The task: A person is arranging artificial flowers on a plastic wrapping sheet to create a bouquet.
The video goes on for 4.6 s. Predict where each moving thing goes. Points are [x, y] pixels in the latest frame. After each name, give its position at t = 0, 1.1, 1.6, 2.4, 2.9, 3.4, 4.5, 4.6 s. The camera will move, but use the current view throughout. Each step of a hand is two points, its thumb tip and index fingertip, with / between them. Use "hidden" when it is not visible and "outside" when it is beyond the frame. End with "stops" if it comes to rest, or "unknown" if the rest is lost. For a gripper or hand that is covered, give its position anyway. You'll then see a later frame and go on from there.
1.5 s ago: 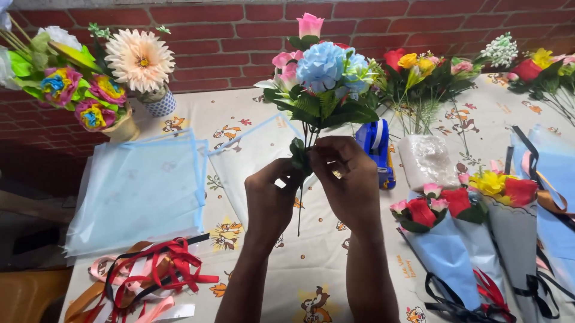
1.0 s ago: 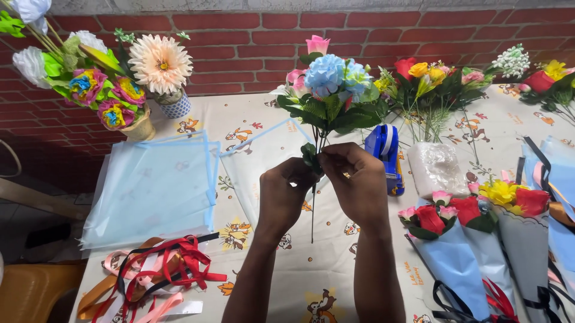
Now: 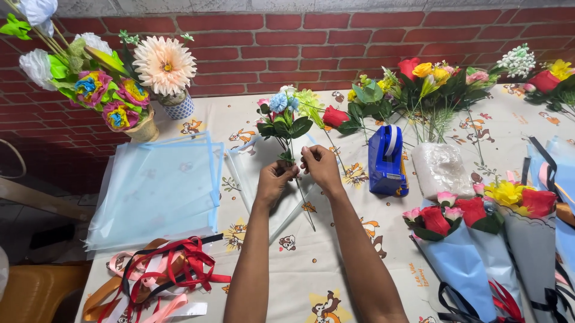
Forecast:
right hand: [304, 150]/[302, 154] [294, 180]/[301, 174] [297, 179]/[303, 177] [298, 179]/[297, 180] [300, 178]/[298, 179] [300, 179]/[297, 179] [299, 179]/[301, 178] [300, 179]/[302, 178]

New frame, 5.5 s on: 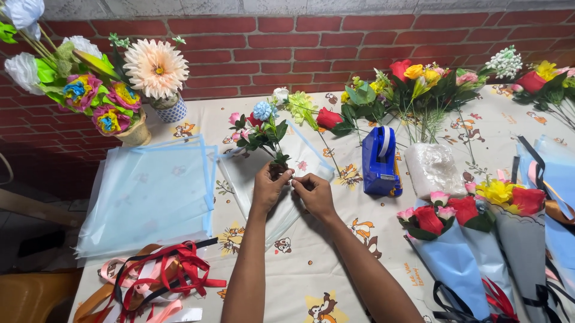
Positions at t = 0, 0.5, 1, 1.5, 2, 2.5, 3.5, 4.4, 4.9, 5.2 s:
small bunch of artificial flowers with red rose, blue blooms and pink buds: [264, 135] [259, 137] [261, 138] [257, 142] [265, 137] [265, 137] [268, 136] [254, 145] stops

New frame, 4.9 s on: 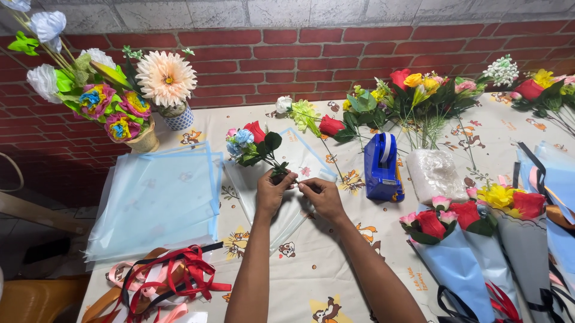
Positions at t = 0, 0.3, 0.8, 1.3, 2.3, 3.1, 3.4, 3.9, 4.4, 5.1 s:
small bunch of artificial flowers with red rose, blue blooms and pink buds: [258, 149] [257, 151] [253, 153] [253, 154] [252, 157] [255, 157] [254, 158] [254, 159] [253, 163] [254, 168]

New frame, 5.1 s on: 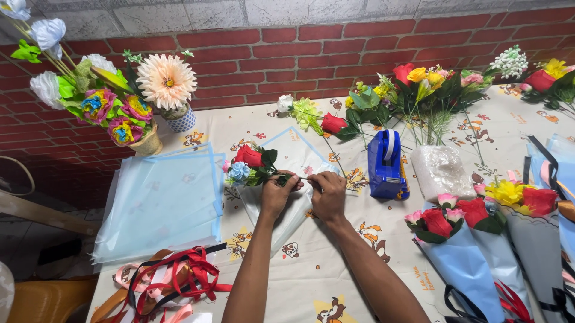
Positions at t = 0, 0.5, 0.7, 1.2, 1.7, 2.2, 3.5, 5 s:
small bunch of artificial flowers with red rose, blue blooms and pink buds: [256, 169] [254, 169] [255, 169] [253, 170] [252, 170] [253, 170] [279, 151] [254, 186]
right hand: [309, 179]/[308, 179] [308, 179]/[307, 179] [309, 179]/[308, 179] [311, 177]/[310, 174] [312, 175]/[313, 172] [307, 178]/[307, 173] [330, 170]/[327, 172] [309, 179]/[308, 180]

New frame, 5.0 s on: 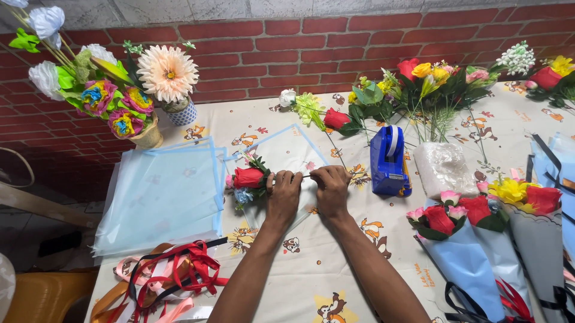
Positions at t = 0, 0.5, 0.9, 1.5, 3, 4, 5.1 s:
right hand: [311, 174]/[310, 175] [318, 175]/[320, 174] [382, 180]/[384, 184] [390, 170]/[391, 171] [305, 179]/[312, 172] [303, 180]/[312, 178] [304, 180]/[304, 180]

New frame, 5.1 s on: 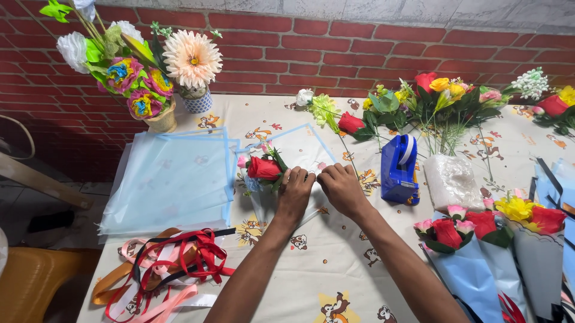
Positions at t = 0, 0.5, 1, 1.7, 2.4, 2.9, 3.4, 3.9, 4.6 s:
small bunch of artificial flowers with red rose, blue blooms and pink buds: [270, 171] [294, 142] [303, 133] [286, 149] stops
left hand: [315, 180]/[311, 179] [327, 182]/[325, 178] [328, 172]/[326, 172] [312, 172]/[311, 174] [315, 176]/[310, 175] stops
right hand: [320, 179]/[320, 178] [333, 170]/[332, 172] [332, 173]/[331, 173] [320, 181]/[322, 183] [317, 184]/[318, 184] [328, 177]/[325, 174] [323, 184]/[326, 170] [320, 186]/[323, 175] [326, 184]/[325, 181]

